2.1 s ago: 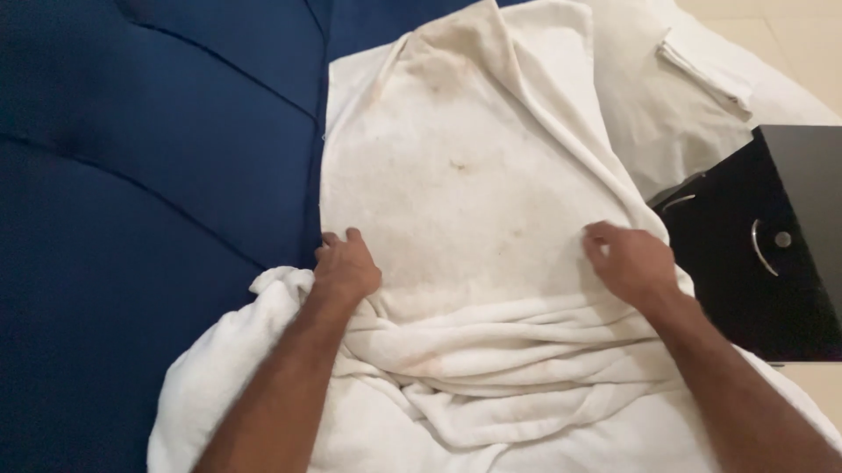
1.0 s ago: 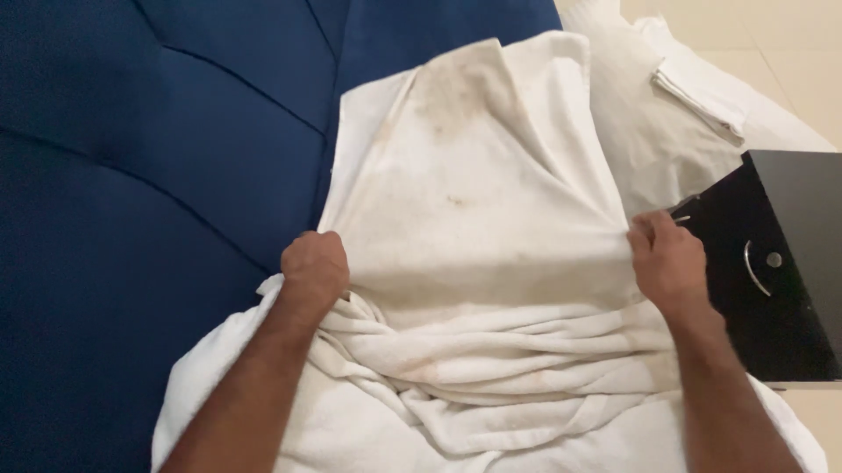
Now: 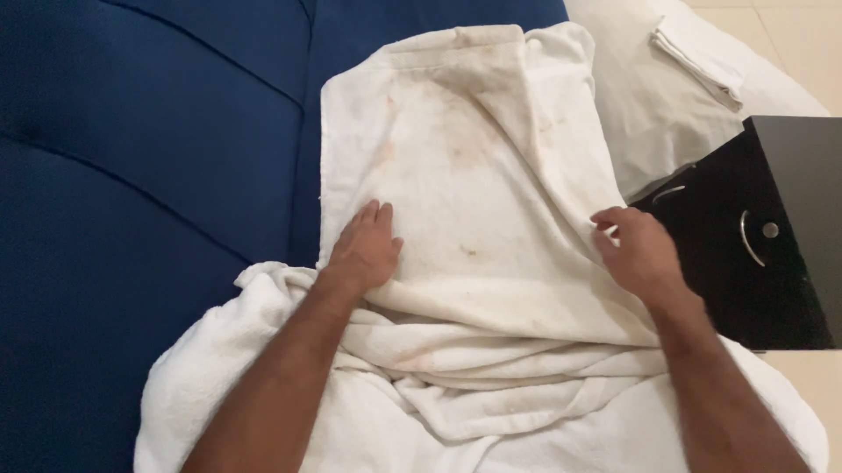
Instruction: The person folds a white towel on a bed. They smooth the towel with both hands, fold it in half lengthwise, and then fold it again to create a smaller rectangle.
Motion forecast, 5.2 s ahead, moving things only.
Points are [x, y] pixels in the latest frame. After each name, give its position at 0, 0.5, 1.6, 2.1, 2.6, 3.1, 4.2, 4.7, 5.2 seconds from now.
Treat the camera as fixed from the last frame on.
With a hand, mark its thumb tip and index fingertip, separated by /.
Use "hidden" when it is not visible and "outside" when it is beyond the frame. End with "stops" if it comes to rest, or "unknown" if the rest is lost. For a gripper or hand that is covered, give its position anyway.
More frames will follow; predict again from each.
stained white towel: [476, 240] [472, 240] [480, 258] [481, 256] [461, 248] [463, 223] [467, 240] [463, 247] [460, 244]
left hand: [394, 247]/[388, 216] [412, 301]/[351, 238] [334, 111]/[330, 93] [381, 129]/[368, 106] [369, 176]/[349, 149] [381, 229]/[325, 200] [406, 344]/[373, 315] [400, 226]/[383, 215] [366, 204]/[330, 176]
right hand: [600, 231]/[596, 222] [616, 223]/[621, 212] [434, 347]/[409, 318] [435, 346]/[413, 328] [492, 240]/[503, 200] [562, 219]/[594, 185] [529, 328]/[585, 262] [534, 248]/[554, 240] [515, 209]/[532, 166]

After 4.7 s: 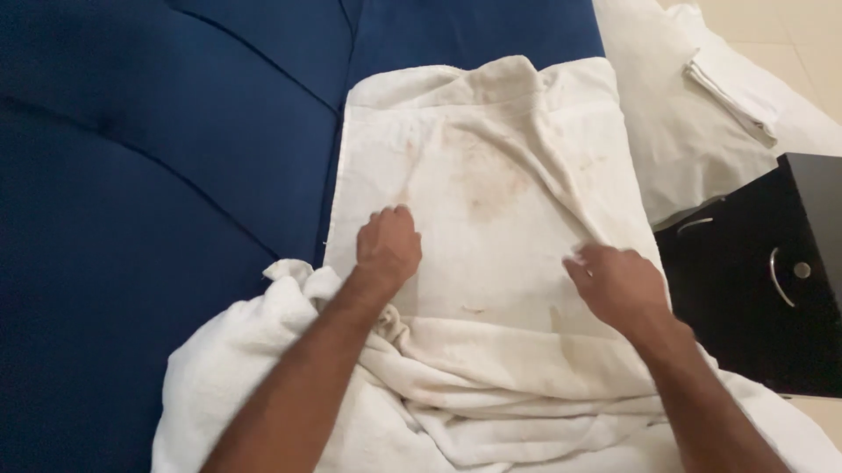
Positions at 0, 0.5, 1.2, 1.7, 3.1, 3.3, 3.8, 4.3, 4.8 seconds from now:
left hand: [422, 243]/[404, 229] [388, 217]/[355, 187] [427, 204]/[418, 168] [392, 189]/[357, 163] [456, 274]/[429, 231] [426, 255]/[381, 226] [395, 242]/[339, 227] [475, 257]/[463, 215] [430, 235]/[387, 207]
right hand: [558, 278]/[579, 270] [540, 235]/[560, 192] [519, 223]/[533, 183] [527, 219]/[552, 182] [492, 294]/[509, 243] [513, 280]/[538, 234] [551, 256]/[592, 226] [500, 266]/[514, 223] [511, 257]/[535, 217]

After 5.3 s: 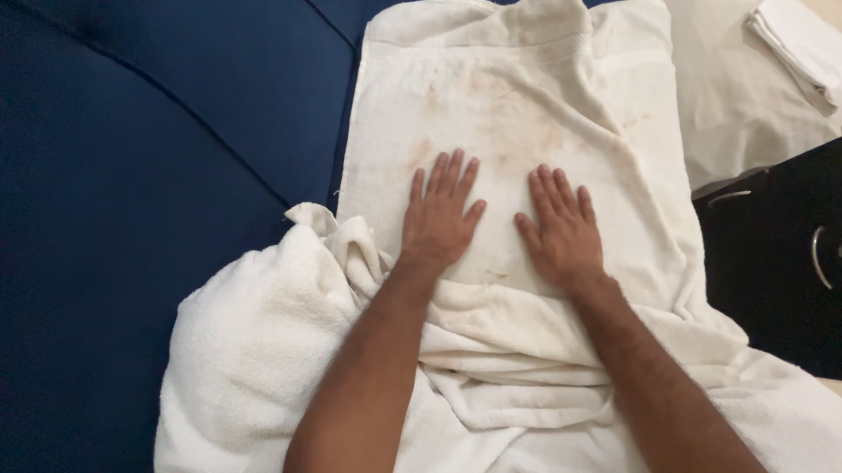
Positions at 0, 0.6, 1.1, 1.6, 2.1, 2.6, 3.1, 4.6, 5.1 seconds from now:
stained white towel: [507, 226] [507, 226] [507, 226] [507, 226] [507, 226] [510, 215] [518, 230] [525, 268] [520, 252]
left hand: [485, 207]/[478, 161] [444, 175]/[417, 136] [425, 160]/[412, 120] [402, 157]/[365, 121] [406, 189]/[361, 150] [371, 186]/[355, 145] [355, 204]/[356, 200] [401, 123]/[382, 86] [403, 121]/[385, 84]
right hand: [520, 219]/[535, 173] [546, 200]/[577, 162] [542, 171]/[565, 126] [571, 178]/[613, 139] [580, 229]/[625, 183] [636, 208]/[660, 180] [685, 239]/[677, 217] [669, 88]/[674, 88] [614, 64]/[625, 39]

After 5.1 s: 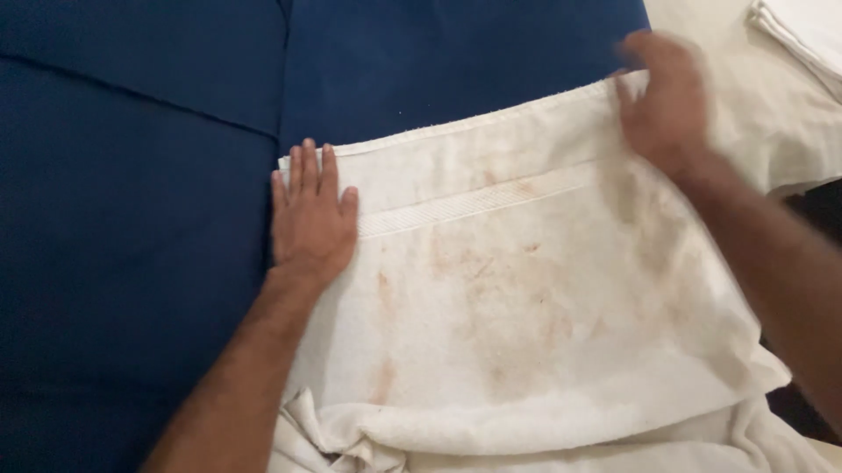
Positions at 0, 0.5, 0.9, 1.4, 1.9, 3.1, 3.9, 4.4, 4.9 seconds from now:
stained white towel: [513, 355] [515, 355] [503, 352] [503, 352] [503, 352] [503, 330] [487, 343] [479, 368] [510, 335]
left hand: [355, 192]/[328, 146] [406, 194]/[392, 146] [420, 209]/[399, 158] [455, 253]/[427, 189] [449, 302]/[422, 241] [304, 219]/[308, 205] [392, 208]/[403, 160] [348, 172]/[339, 161] [369, 182]/[360, 126]
right hand: [617, 83]/[630, 49] [482, 176]/[485, 125] [507, 176]/[530, 120] [493, 275]/[501, 209] [494, 347]/[500, 278] [622, 302]/[624, 299] [607, 315]/[596, 292] [618, 127]/[643, 124] unknown

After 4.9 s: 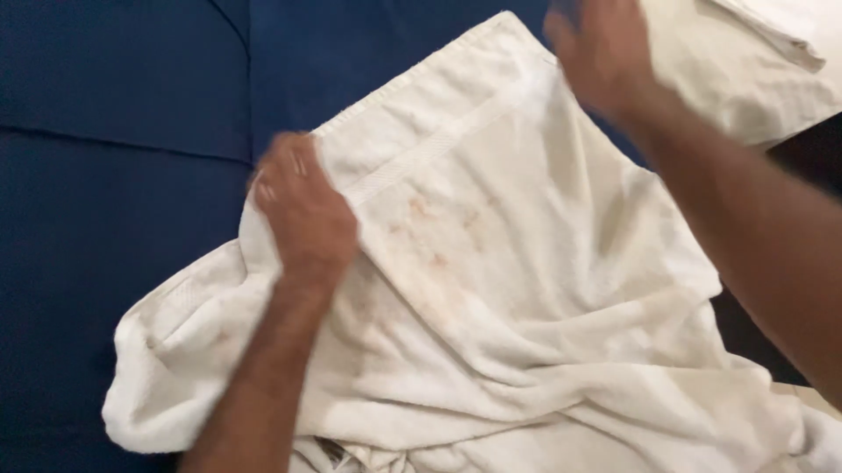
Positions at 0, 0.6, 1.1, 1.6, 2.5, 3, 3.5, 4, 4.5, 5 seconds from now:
stained white towel: [480, 322] [491, 296] [468, 325] [453, 351] [454, 329] [440, 312] stops
left hand: [327, 191]/[310, 139] [407, 346]/[423, 304] [380, 344]/[382, 338] [513, 401]/[504, 367] [523, 382]/[522, 375] [561, 299]/[546, 244] [522, 235]/[488, 190] [461, 181]/[439, 138] [480, 150]/[457, 105] [465, 113]/[448, 66]

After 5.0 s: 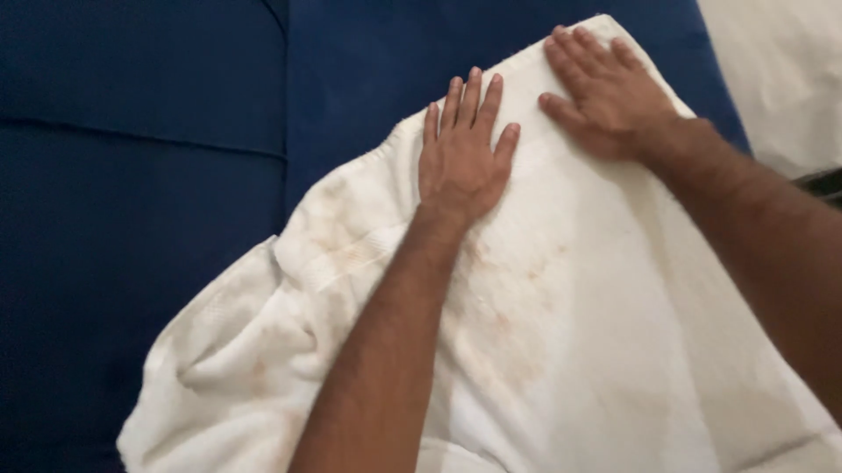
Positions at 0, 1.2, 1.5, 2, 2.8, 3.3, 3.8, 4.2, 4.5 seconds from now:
left hand: [515, 128]/[495, 76] [590, 238]/[560, 184] [597, 262]/[560, 213] [613, 298]/[567, 247] [627, 320]/[610, 263] [608, 299]/[569, 245] [603, 322]/[553, 271] [653, 370]/[642, 309] [633, 349]/[604, 291]
right hand: [543, 103]/[549, 44] [612, 193]/[634, 136] [640, 235]/[660, 175] [657, 274]/[680, 213] [632, 305]/[621, 248] [646, 284]/[657, 223] [665, 258]/[702, 204] [653, 306]/[667, 244] [650, 313]/[683, 248]

